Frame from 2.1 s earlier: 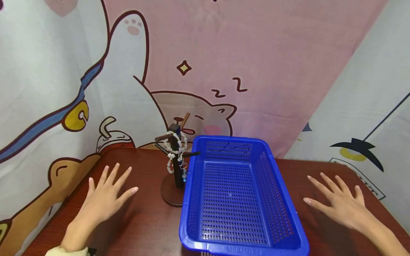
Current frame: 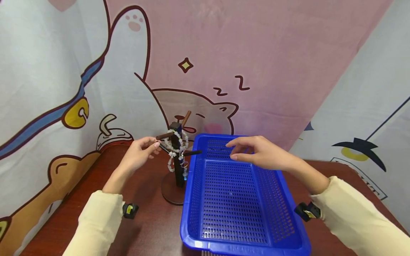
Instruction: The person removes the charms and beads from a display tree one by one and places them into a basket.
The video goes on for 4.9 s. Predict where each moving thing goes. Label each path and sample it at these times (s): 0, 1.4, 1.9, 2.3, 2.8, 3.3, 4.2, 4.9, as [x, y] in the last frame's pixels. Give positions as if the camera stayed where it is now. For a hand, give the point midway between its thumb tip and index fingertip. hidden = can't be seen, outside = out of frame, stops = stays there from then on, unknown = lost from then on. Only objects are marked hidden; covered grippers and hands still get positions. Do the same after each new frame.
white bead bracelet with charms: [174, 143] [174, 143] [173, 144] [168, 145] [160, 149] [178, 160] [220, 159] [216, 171]
right hand: [234, 154] [186, 144] [183, 144] [180, 142] [172, 146] [187, 151] [231, 153] [225, 166]

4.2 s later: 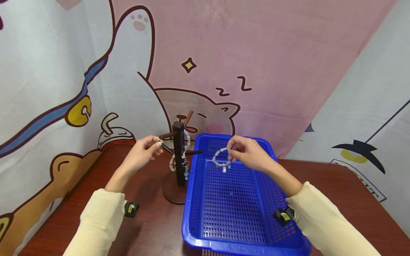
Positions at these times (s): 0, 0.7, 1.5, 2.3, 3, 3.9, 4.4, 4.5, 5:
white bead bracelet with charms: [222, 159] [218, 171] [212, 181] stops
right hand: [233, 152] [226, 166] [226, 160] [215, 153] [201, 143] [206, 151] [194, 161] [193, 161] [190, 165]

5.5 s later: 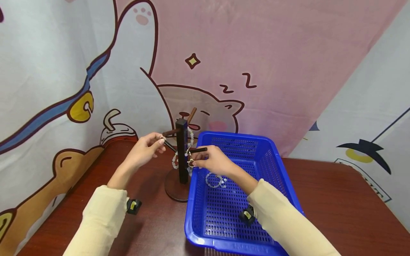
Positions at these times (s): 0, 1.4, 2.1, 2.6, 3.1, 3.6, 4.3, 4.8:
keyring with blue charm: [190, 165] [188, 167] [199, 163] [216, 160] [223, 164] [221, 175] [220, 187] [220, 187]
right hand: [196, 163] [195, 164] [206, 158] [221, 154] [228, 159] [228, 168] [227, 166] [222, 156]

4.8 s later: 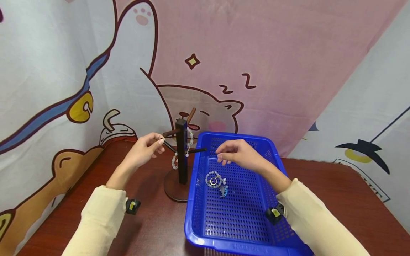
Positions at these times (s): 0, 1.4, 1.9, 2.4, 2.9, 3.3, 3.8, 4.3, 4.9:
left hand: [168, 141] [168, 129] [172, 134] [169, 135] [159, 128] [157, 122] [161, 115] stops
right hand: [222, 156] [209, 150] [209, 151] [207, 155] [199, 161] [190, 164] [183, 166] [184, 166] [194, 155]

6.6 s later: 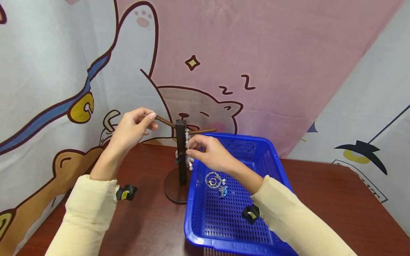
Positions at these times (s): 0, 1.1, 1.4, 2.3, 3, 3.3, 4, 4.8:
pale bead bracelet with charms: [188, 144] [203, 142] [209, 141] [220, 147] [222, 162] [222, 168] [215, 188] [215, 188]
right hand: [190, 152] [211, 147] [217, 144] [232, 142] [232, 159] [231, 164] [226, 148] [218, 133]

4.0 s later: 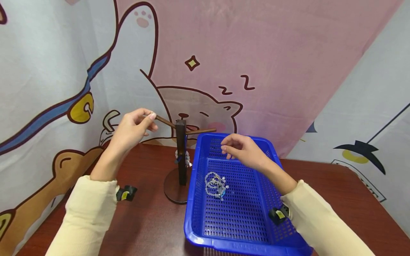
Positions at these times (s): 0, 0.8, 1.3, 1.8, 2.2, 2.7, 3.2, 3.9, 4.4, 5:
left hand: [161, 116] [161, 116] [162, 123] [176, 154] [182, 163] [179, 163] [170, 159] [164, 148] [164, 141] [163, 140]
right hand: [226, 148] [217, 133] [218, 133] [218, 134] [218, 133] [217, 137] [212, 147] [198, 156] [181, 159] [176, 156]

